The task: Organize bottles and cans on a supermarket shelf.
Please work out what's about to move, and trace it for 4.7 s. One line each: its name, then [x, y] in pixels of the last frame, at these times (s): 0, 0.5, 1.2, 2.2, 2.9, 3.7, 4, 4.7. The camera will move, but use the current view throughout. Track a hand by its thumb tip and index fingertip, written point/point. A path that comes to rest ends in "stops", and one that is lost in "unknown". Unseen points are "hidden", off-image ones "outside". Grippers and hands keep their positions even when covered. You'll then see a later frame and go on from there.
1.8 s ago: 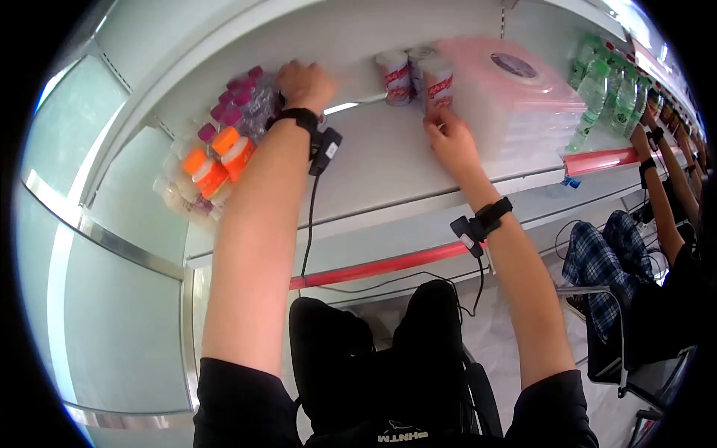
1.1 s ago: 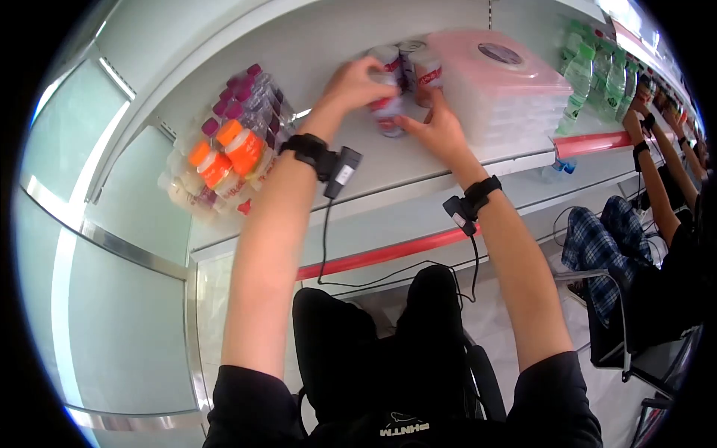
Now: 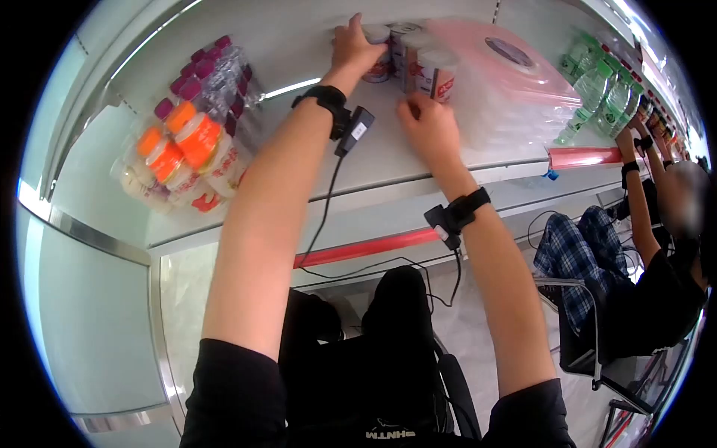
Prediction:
red and white can: [376, 53] [367, 46] [441, 113] [447, 111] stops
orange-capped drink bottle: [176, 170] [176, 170] [176, 170] [179, 174] [240, 150] [378, 62] [383, 52] [312, 51]
orange-capped drink bottle: [208, 149] [208, 149] [208, 149] [208, 149] [273, 114] [369, 23] [372, 24] [353, 24]
left hand: [382, 43]/[356, 9] [387, 42]/[375, 35] [362, 127]/[349, 125] [197, 183]/[182, 174] [280, 175]/[250, 156] [403, 90]/[352, 53] [401, 81]/[373, 51] [288, 140]/[282, 131]
right hand: [399, 100]/[406, 104] [396, 97]/[407, 95] [427, 128]/[475, 100] [367, 140]/[381, 149] [366, 141]/[380, 152] [374, 147]/[382, 155] [374, 150]/[383, 158] [385, 140]/[388, 136]

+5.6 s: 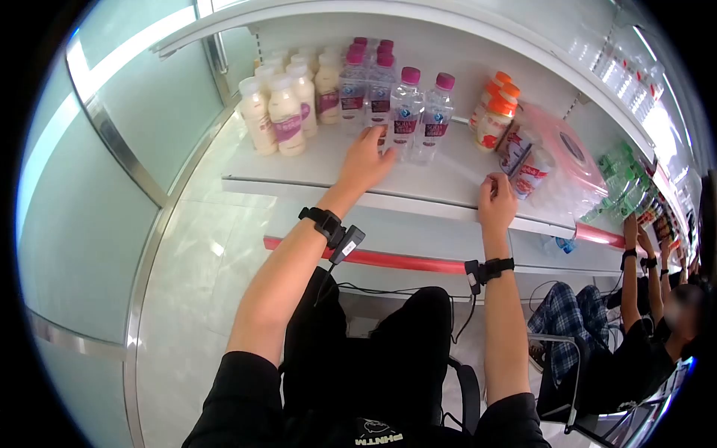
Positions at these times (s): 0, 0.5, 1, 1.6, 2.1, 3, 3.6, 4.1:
purple-capped water bottle: [404, 114] [481, 131] [499, 134] [462, 93] [448, 88] [443, 83] [463, 81] [463, 81]
purple-capped water bottle: [434, 120] [502, 138] [516, 144] [517, 143] [490, 116] [471, 89] [472, 91] [490, 78]
left hand: [395, 145]/[387, 127] [462, 156]/[458, 135] [484, 161]/[475, 138] [453, 117]/[443, 100] [447, 114]/[435, 96] [445, 112]/[429, 90] [445, 114]/[434, 91] [440, 110]/[429, 90]
right hand: [488, 177]/[490, 177] [489, 180]/[490, 182] [491, 179]/[492, 182] [526, 127]/[551, 109] [492, 82]/[508, 83] [451, 101]/[480, 94] [442, 107]/[455, 112] [461, 156]/[471, 149]

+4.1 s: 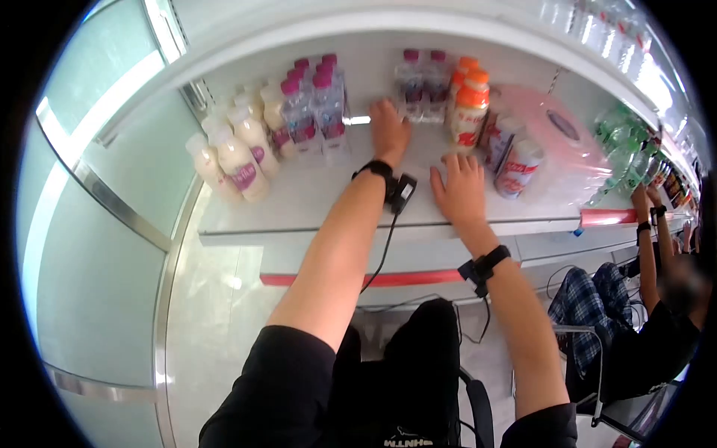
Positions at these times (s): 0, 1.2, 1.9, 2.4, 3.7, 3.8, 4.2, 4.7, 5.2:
purple-capped water bottle: [299, 119] [344, 107] [416, 94] [415, 100] [414, 98] [414, 98] [422, 96] stops
purple-capped water bottle: [329, 114] [378, 118] [443, 100] stops
purple-capped water bottle: [295, 76] [295, 76] [295, 76] [295, 76] [295, 76] [295, 76] [295, 76] [317, 80] [349, 94]
purple-capped water bottle: [325, 69] [325, 69] [325, 69] [325, 69] [325, 69] [325, 69] [325, 69] [349, 85] [377, 99]
left hand: [407, 115]/[389, 95] [392, 145]/[325, 99] [448, 130]/[397, 87] [405, 132]/[398, 124] [412, 136]/[402, 123] [410, 136]/[401, 122] [371, 117]/[361, 103] [362, 94]/[334, 76] [388, 110]/[366, 81]
right hand: [432, 167]/[442, 156] [444, 164]/[453, 155] [447, 165]/[458, 154] [428, 153]/[440, 132] [421, 154]/[443, 128] [420, 156]/[442, 131] [424, 154]/[443, 134] stops

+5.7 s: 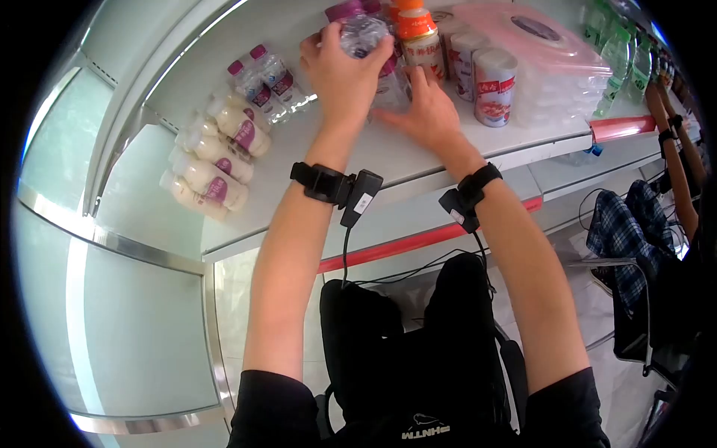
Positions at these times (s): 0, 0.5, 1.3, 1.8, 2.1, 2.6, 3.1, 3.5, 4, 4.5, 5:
purple-capped water bottle: [343, 34] [337, 78] [362, 64] [361, 64] [358, 67] [358, 67] [358, 67] hidden hidden hidden hidden
purple-capped water bottle: [373, 50] [382, 59] [391, 52] [391, 51] [392, 51] [392, 51] [392, 51] hidden hidden hidden hidden
purple-capped water bottle: [254, 91] [254, 91] [254, 91] [254, 91] [254, 91] [251, 71] [281, 96] [347, 73] [351, 84] [372, 81] [366, 79]
purple-capped water bottle: [279, 78] [279, 78] [279, 78] [279, 78] [279, 78] [282, 70] [322, 98] [396, 71] [396, 68] [411, 66] [406, 61]
left hand: [389, 41]/[342, 20] [368, 113]/[330, 87] [392, 103]/[355, 91] [387, 100]/[357, 93] [302, 67]/[272, 65] [296, 62]/[265, 52] [338, 100]/[294, 74] [402, 86]/[358, 48] [384, 120]/[353, 109] [382, 126]/[359, 102] [389, 124]/[364, 103]
right hand: [378, 111]/[404, 71] [411, 90]/[417, 75] [398, 103]/[405, 86] [400, 97]/[406, 83] [400, 95]/[406, 85] [400, 94]/[408, 84] [372, 116]/[399, 70] [389, 107]/[412, 64] [404, 93]/[414, 53] [416, 91]/[423, 65] [411, 92]/[426, 59]

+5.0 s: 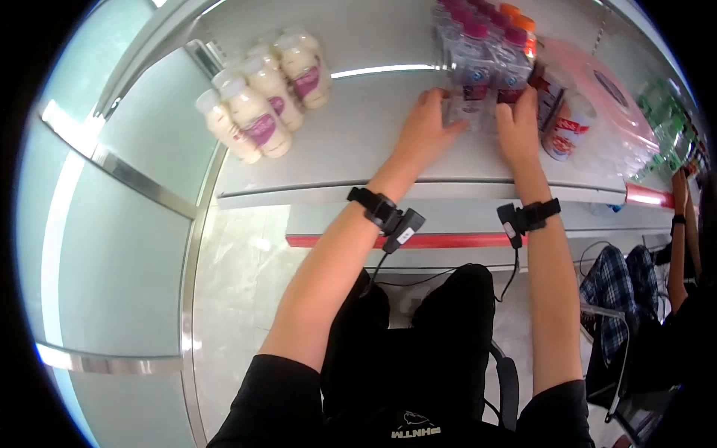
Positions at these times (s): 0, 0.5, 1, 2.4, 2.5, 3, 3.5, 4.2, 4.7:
white milk drink bottle: [227, 128] [227, 128] [225, 115] [392, 37] [388, 42] [390, 43] [390, 43] hidden hidden
white milk drink bottle: [257, 118] [257, 118] [262, 113] [441, 40] [424, 27] stops
white milk drink bottle: hidden hidden hidden [247, 102] [247, 102] [235, 83] [254, 85] [392, 43] [392, 62]
white milk drink bottle: [274, 94] [274, 94] [274, 94] [274, 94] [274, 94] [272, 76] [294, 94] [430, 59] [426, 56]
left hand: [476, 125]/[457, 96] [284, 113]/[231, 112] [283, 113]/[235, 96] [409, 68]/[384, 23] [398, 77]/[379, 42] [290, 61]/[253, 51] [311, 93]/[270, 73] [418, 82]/[411, 37] [295, 99]/[296, 96]
right hand: [506, 105]/[524, 82] [525, 93]/[539, 79] [519, 88]/[534, 76] [520, 89]/[535, 80] [519, 89]/[534, 80] [521, 88]/[533, 80] [522, 87]/[533, 79] [517, 90]/[532, 80] [495, 118]/[510, 100]

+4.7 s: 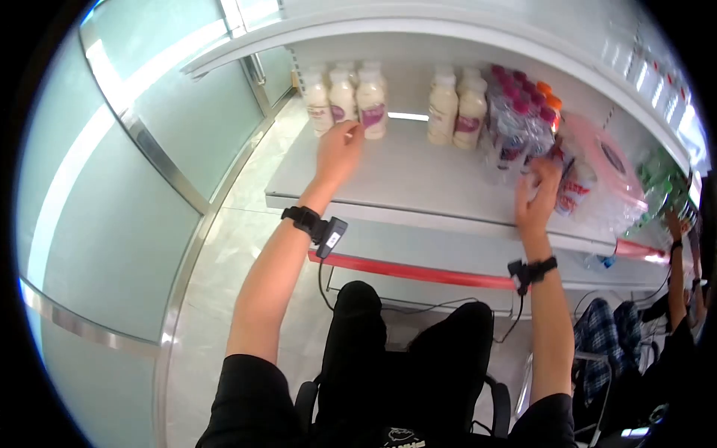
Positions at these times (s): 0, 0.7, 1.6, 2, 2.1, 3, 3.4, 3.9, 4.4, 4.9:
white milk drink bottle: [372, 105] [371, 119] [419, 109] [419, 108] hidden hidden hidden hidden hidden hidden
white milk drink bottle: [343, 101] [334, 109] [367, 107] [376, 106] [381, 106] [422, 97] stops
white milk drink bottle: [319, 105] [319, 105] [319, 105] [319, 105] [319, 105] [322, 110] [321, 105] [334, 110] [348, 117] [412, 118]
white milk drink bottle: hidden hidden hidden [314, 71] [314, 71] [318, 72] [320, 72] [345, 87] [355, 88] [388, 101]
white milk drink bottle: hidden hidden [350, 94] [350, 94] [350, 94] [350, 94] [350, 94] [368, 94] stops
left hand: [363, 126]/[361, 124] [354, 144]/[336, 146] [354, 144]/[338, 148] [355, 145]/[340, 148] [355, 145]/[340, 148] [341, 131]/[323, 119] [332, 91]/[319, 92] [342, 102]/[337, 100] [360, 109]/[343, 104] [395, 113]/[368, 106]
right hand: [519, 173]/[532, 161] [322, 87]/[335, 66] [378, 74]/[388, 64] [389, 87]/[401, 67] [391, 89]/[400, 67] [395, 161]/[409, 170] [395, 164]/[405, 173] [395, 161]/[403, 171] [395, 161]/[405, 172] [413, 145]/[441, 123]

